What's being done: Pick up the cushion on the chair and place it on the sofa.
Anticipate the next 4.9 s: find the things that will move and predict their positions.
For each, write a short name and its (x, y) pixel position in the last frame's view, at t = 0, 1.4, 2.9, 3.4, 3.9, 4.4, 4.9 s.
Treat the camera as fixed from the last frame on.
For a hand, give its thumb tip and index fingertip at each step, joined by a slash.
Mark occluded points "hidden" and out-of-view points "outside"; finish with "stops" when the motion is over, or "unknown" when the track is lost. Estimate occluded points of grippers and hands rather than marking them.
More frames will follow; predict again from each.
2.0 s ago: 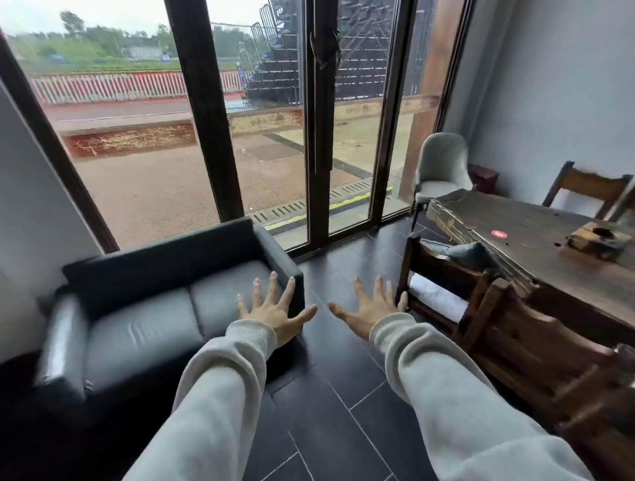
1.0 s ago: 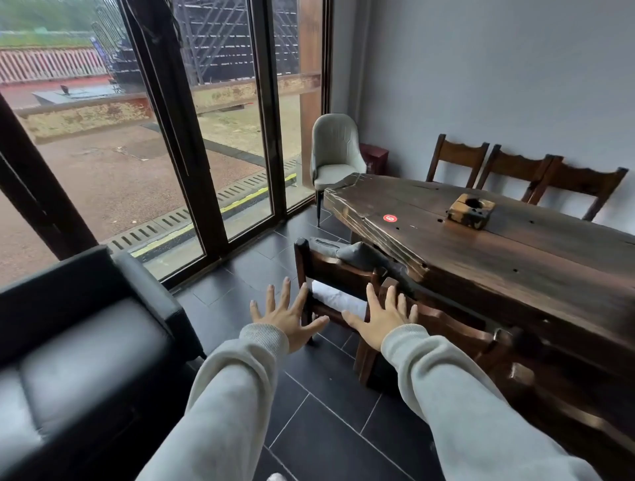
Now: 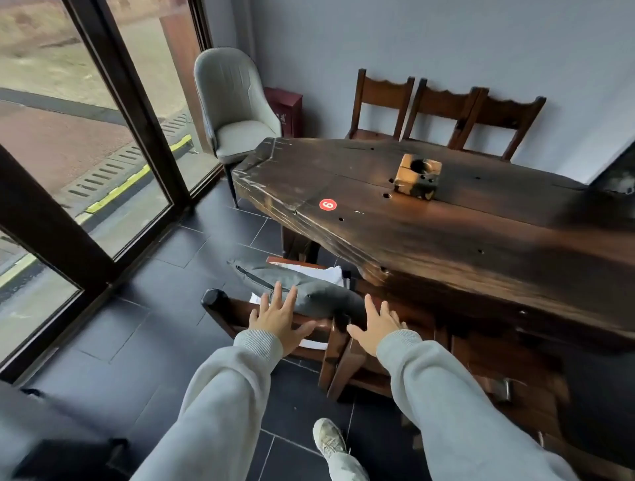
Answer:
dark gray leather cushion: (303, 292) (310, 306) outside outside hidden hidden outside
left hand: (313, 318)/(295, 283) (278, 277)/(254, 265) outside unknown
right hand: (352, 323)/(369, 294) (322, 282)/(329, 291) outside outside outside outside outside

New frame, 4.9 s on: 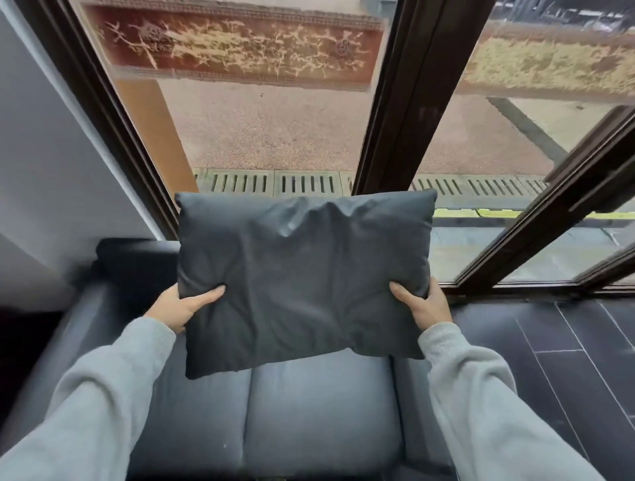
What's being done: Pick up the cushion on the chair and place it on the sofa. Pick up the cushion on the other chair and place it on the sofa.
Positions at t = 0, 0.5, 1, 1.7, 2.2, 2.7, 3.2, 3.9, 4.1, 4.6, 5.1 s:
dark gray leather cushion: (306, 280) (315, 289) (330, 285) (331, 285) (330, 287) (334, 286) (334, 286) (334, 286) hidden hidden hidden
left hand: (225, 289)/(215, 279) (264, 297)/(254, 281) (286, 302)/(280, 289) (284, 304)/(270, 295) (278, 304)/(269, 300) (291, 295)/(268, 283) (255, 320)/(207, 301) unknown
right hand: (391, 285)/(405, 275) (367, 302)/(374, 293) (374, 298)/(384, 292) (377, 303)/(387, 298) (378, 302)/(392, 301) (342, 295)/(363, 279) (266, 302)/(274, 263) unknown

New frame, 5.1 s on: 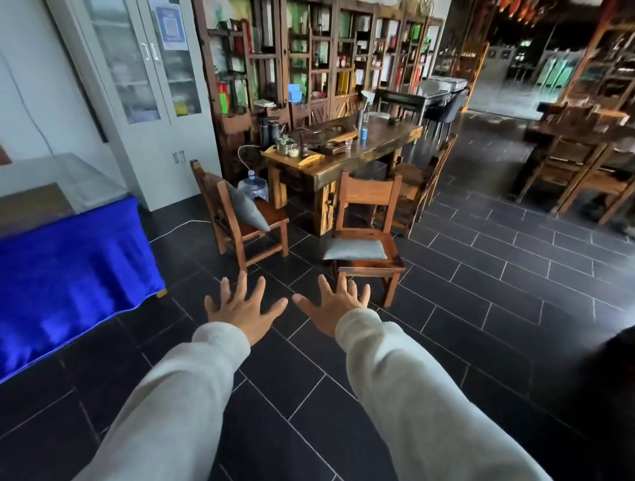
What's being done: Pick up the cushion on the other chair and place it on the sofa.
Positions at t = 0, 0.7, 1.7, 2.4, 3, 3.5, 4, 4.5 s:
dark gray zippered leather cushion: (245, 206) (245, 206) (245, 206) (245, 206) (245, 206) (234, 208) stops
left hand: (281, 298)/(260, 277) (263, 211)/(247, 204) (237, 152)/(225, 153) (231, 155)/(223, 155) (232, 162)/(228, 164) (228, 184)/(223, 187) (229, 192)/(221, 195) (233, 189)/(227, 190)
right hand: (296, 294)/(322, 275) (270, 205)/(289, 199) (239, 153)/(255, 152) (234, 158)/(248, 160) (246, 179)/(258, 185) (250, 199)/(259, 210) (252, 208)/(263, 221) (255, 207)/(267, 219)

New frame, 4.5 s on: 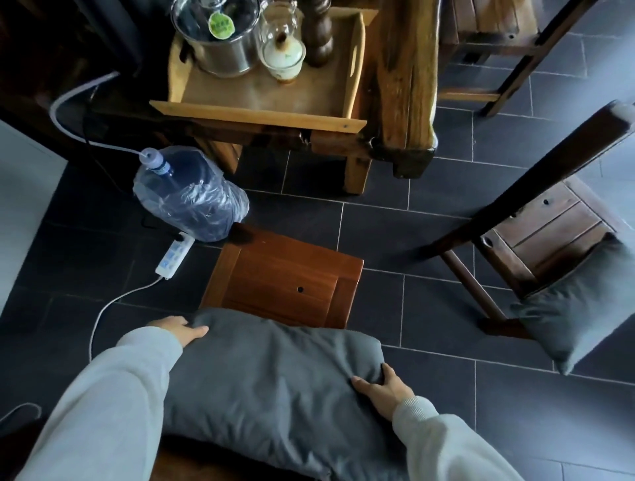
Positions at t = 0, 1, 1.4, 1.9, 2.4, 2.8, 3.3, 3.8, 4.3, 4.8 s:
dark gray zippered leather cushion: (278, 392) outside outside outside hidden hidden hidden hidden hidden hidden
left hand: (205, 324)/(180, 321) (466, 403)/(423, 385) outside/(555, 480) outside outside unknown
right hand: (351, 376)/(382, 362) outside outside outside unknown

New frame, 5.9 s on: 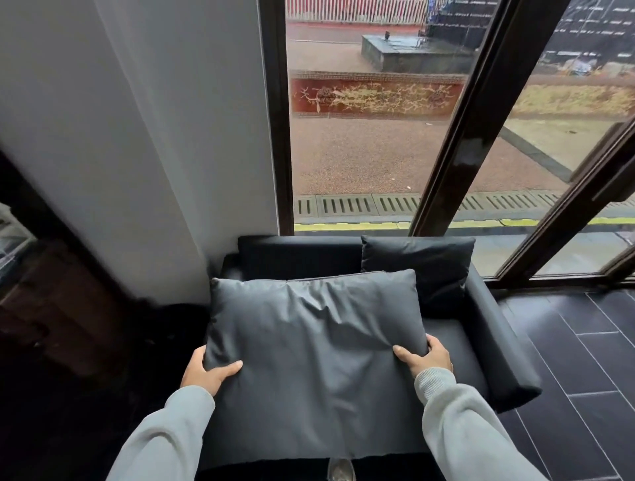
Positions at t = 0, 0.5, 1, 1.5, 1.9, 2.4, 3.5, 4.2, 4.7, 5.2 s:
dark gray zippered leather cushion: (314, 367) (323, 313) (304, 284) (300, 275) (301, 274) (302, 270) (305, 273) (299, 275) stops
left hand: (241, 368)/(219, 352) (273, 299)/(250, 295) (263, 281)/(247, 272) (264, 282)/(248, 272) (263, 282)/(250, 280) (268, 279)/(257, 276) (266, 279)/(258, 279) (282, 283)/(265, 287) (322, 286)/(301, 274) (325, 283)/(299, 270)
right hand: (394, 350)/(414, 339) (384, 294)/(398, 287) (347, 275)/(359, 267) (337, 277)/(349, 271) (331, 290)/(342, 285) (344, 287)/(351, 291) (343, 291)/(349, 294) (342, 296)/(351, 289) (341, 283)/(352, 273) (327, 285)/(338, 274)

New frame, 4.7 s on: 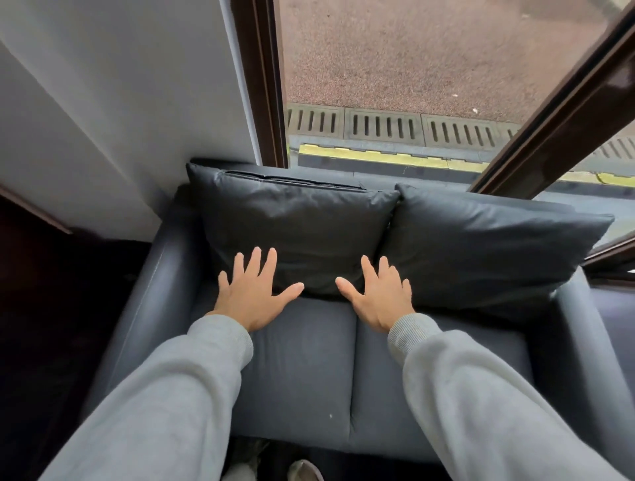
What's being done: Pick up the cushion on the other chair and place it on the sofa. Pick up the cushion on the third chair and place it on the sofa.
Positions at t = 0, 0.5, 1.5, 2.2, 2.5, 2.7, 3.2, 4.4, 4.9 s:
left hand: (300, 282)/(271, 247) (285, 314)/(240, 262) unknown
right hand: (340, 278)/(365, 255) (294, 308)/(333, 270) outside unknown

